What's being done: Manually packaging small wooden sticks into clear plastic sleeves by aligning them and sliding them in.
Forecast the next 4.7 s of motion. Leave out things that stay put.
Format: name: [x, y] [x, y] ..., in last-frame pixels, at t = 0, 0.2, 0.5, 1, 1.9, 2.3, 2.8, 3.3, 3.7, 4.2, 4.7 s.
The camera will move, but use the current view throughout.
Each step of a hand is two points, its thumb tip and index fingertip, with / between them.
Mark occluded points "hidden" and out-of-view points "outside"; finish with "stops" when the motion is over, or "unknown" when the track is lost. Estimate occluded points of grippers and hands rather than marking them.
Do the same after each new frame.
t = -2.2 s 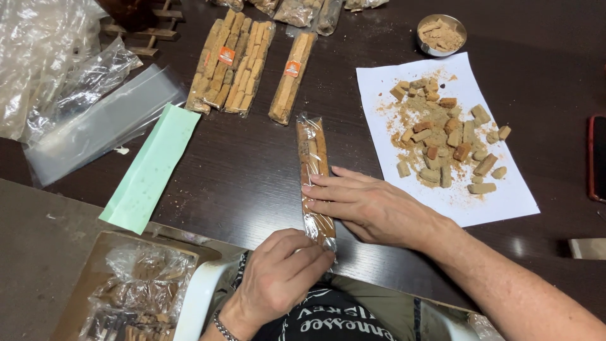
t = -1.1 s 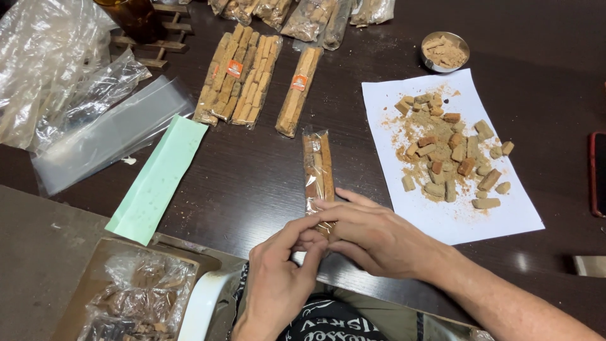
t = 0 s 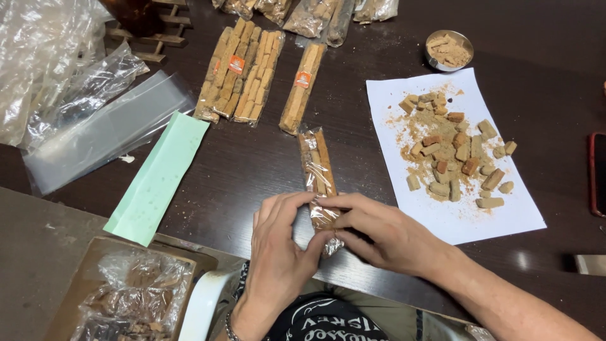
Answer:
clear sleeve of brown wooden sticks: [320, 189] [319, 188] [318, 187] [308, 193] [317, 193] [316, 193] [318, 189] stops
left hand: [329, 232]/[317, 197] [329, 233]/[315, 197] [325, 229]/[314, 199] [305, 238]/[290, 215] [62, 226]/[69, 217] [260, 264]/[266, 270] [331, 231]/[308, 232] [332, 236]/[305, 226] [334, 223]/[304, 185] [297, 257]/[335, 232] [311, 253]/[335, 224]
right hand: [337, 237]/[333, 229] [343, 276]/[336, 250] [309, 317]/[326, 249] [313, 304]/[324, 246] [315, 301]/[325, 248] [311, 299]/[321, 253] [312, 298]/[321, 253] stops

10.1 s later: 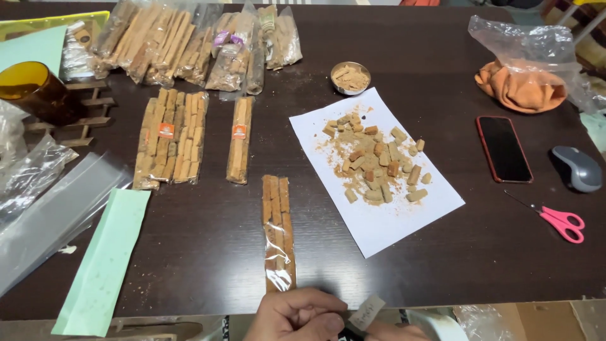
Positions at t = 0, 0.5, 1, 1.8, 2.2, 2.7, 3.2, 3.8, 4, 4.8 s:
small white handwritten label: [366, 312] [351, 316] [297, 267] [278, 221] stops
left hand: [341, 319]/[349, 311] [338, 322]/[333, 335] [275, 278]/[282, 291] [268, 214]/[258, 228] [264, 219]/[257, 230] [265, 221]/[259, 231] [259, 217]/[249, 232] [251, 254]/[265, 215] stops

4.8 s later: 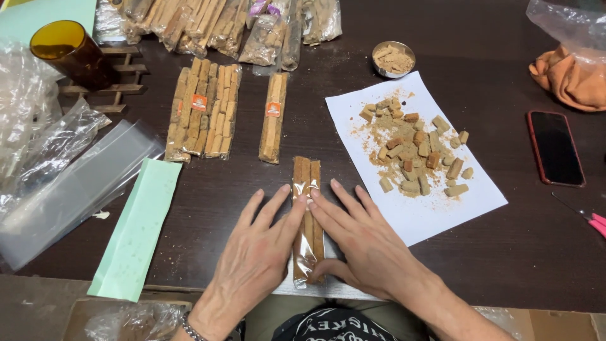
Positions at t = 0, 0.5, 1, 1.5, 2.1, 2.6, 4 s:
clear sleeve of brown wooden sticks: [307, 222] [308, 222] [314, 220] [275, 205] [219, 103] stops
small white handwritten label: [308, 203] [311, 205] [316, 205] [276, 198] [220, 95] stops
left hand: [280, 232]/[303, 197] [282, 231]/[296, 195] [336, 227]/[295, 165] [284, 217]/[249, 167] [234, 103]/[190, 58] [501, 279]/[480, 243] [339, 169]/[347, 146]
right hand: [307, 273]/[310, 203] [307, 260]/[320, 188] [455, 309]/[461, 227] [511, 284]/[520, 227] [497, 276]/[510, 230] [520, 328]/[467, 269] [504, 198]/[544, 143]

